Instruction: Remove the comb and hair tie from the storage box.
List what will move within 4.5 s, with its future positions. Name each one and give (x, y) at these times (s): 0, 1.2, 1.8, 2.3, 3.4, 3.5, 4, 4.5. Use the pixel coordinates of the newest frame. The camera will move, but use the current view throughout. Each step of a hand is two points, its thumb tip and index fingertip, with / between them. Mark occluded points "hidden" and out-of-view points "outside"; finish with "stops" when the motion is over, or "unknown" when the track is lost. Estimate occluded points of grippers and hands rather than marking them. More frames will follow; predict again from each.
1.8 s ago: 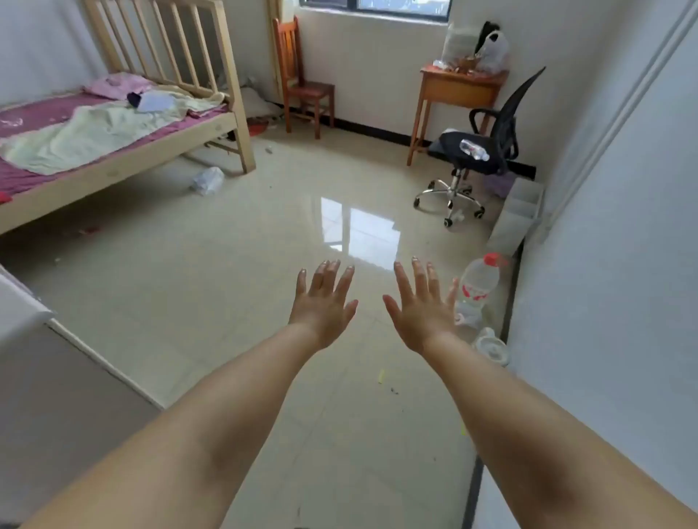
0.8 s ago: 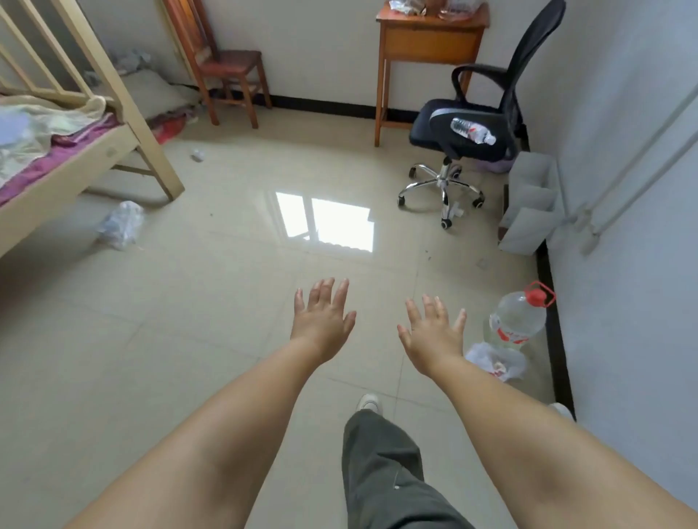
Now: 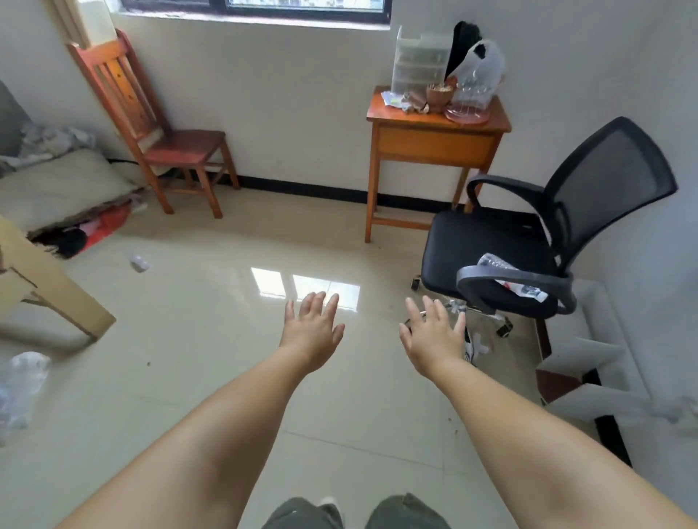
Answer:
teal comb: hidden hidden hidden (419, 55) (422, 59) (423, 55) (419, 37) (301, 73)
beige and yellow hair tie: hidden hidden hidden (407, 63) (412, 72) (412, 66) (398, 37) (283, 82)
translucent plastic drawer: (421, 57) (421, 57) (423, 57) (422, 66) (424, 72) (424, 72) (424, 72) hidden
left hand: (340, 319)/(333, 289) (389, 65)/(387, 56) (401, 42)/(402, 46) (401, 46)/(403, 43) (410, 65)/(409, 67) (411, 61)/(410, 63) (395, 37)/(396, 35) (279, 84)/(280, 78)
right hand: (404, 323)/(409, 297) (416, 76)/(422, 75) (421, 59)/(419, 54) (426, 64)/(421, 67) (426, 66)/(427, 69) (426, 63)/(427, 66) (421, 44)/(420, 48) (306, 76)/(306, 81)

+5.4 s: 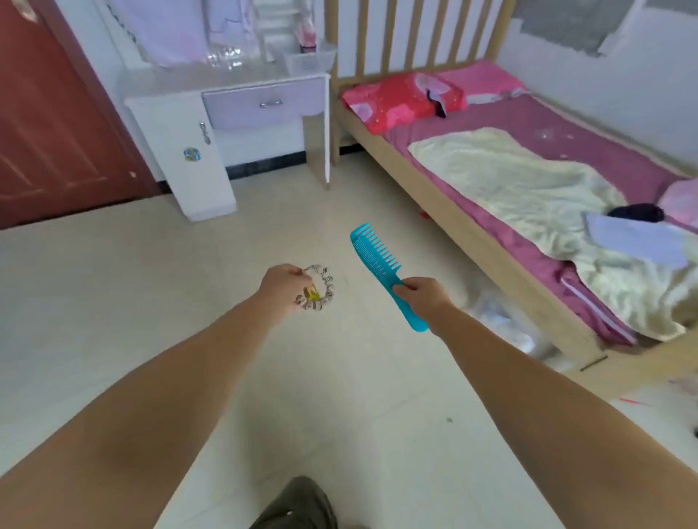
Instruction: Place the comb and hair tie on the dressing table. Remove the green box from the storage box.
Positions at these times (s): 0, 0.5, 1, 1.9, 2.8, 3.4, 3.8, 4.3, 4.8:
teal comb: (388, 277) (309, 142) (287, 76) (257, 67) (259, 74) (253, 64) (253, 64) hidden hidden
beige and yellow hair tie: (314, 287) (263, 152) (255, 79) (243, 67) (240, 71) (240, 71) (240, 71) hidden hidden
left hand: (312, 282)/(310, 276) (261, 148)/(260, 145) (252, 78)/(251, 74) (240, 67)/(239, 65) (233, 78)/(231, 74) (239, 55)/(243, 60) (265, 70)/(276, 78) (209, 158)/(224, 165) (149, 327)/(159, 354)
right hand: (396, 288)/(397, 297) (312, 146)/(311, 153) (288, 79)/(288, 85) (259, 69)/(259, 74) (264, 77)/(267, 75) (260, 59)/(269, 58) (265, 83)/(279, 84) (162, 181)/(166, 193) (44, 359)/(15, 404)

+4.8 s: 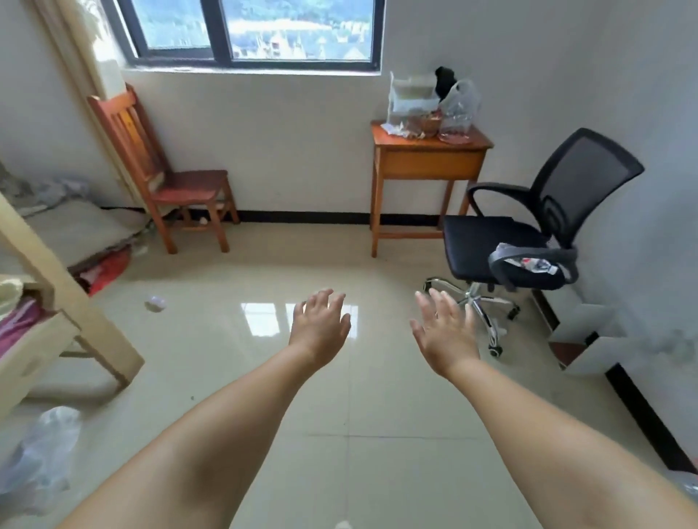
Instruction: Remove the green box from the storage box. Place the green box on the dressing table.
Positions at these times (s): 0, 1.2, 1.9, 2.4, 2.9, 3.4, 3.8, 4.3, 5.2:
flat green box with cartoon stickers: hidden (408, 74) (411, 93) (416, 89) (418, 86) (418, 77) (385, 73) (345, 109) (292, 254)
translucent plastic drawer: (414, 105) (414, 105) (414, 105) (414, 105) (409, 97) (415, 89) (420, 82) hidden hidden
left hand: (345, 312)/(340, 291) (392, 109)/(392, 104) (401, 106)/(398, 107) (400, 101)/(397, 100) (399, 98)/(398, 84) (397, 89)/(394, 80) (385, 86)/(385, 85) (341, 113)/(341, 110) (305, 276)/(305, 276)
right hand: (415, 316)/(420, 290) (421, 114)/(425, 109) (424, 97)/(428, 102) (429, 91)/(431, 101) (429, 90)/(426, 94) (428, 79)/(424, 81) (395, 81)/(390, 78) (347, 101)/(345, 104) (267, 251)/(267, 253)

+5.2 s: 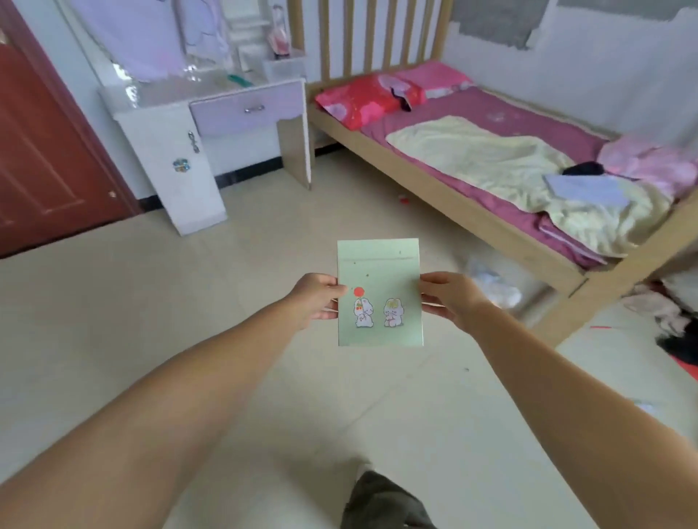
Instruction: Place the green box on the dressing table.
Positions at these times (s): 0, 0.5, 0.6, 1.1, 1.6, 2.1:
flat green box with cartoon stickers: (380, 292) (215, 165) (199, 146) (193, 91) (178, 73) (182, 68)
left hand: (347, 292)/(348, 294) (194, 178)/(198, 179) (180, 160)/(183, 160) (180, 103)/(183, 105) (167, 86)/(170, 88) (174, 79)/(172, 80)
right hand: (414, 287)/(409, 284) (241, 160)/(240, 161) (226, 146)/(224, 148) (214, 94)/(212, 96) (195, 78)/(195, 81) (197, 75)/(201, 80)

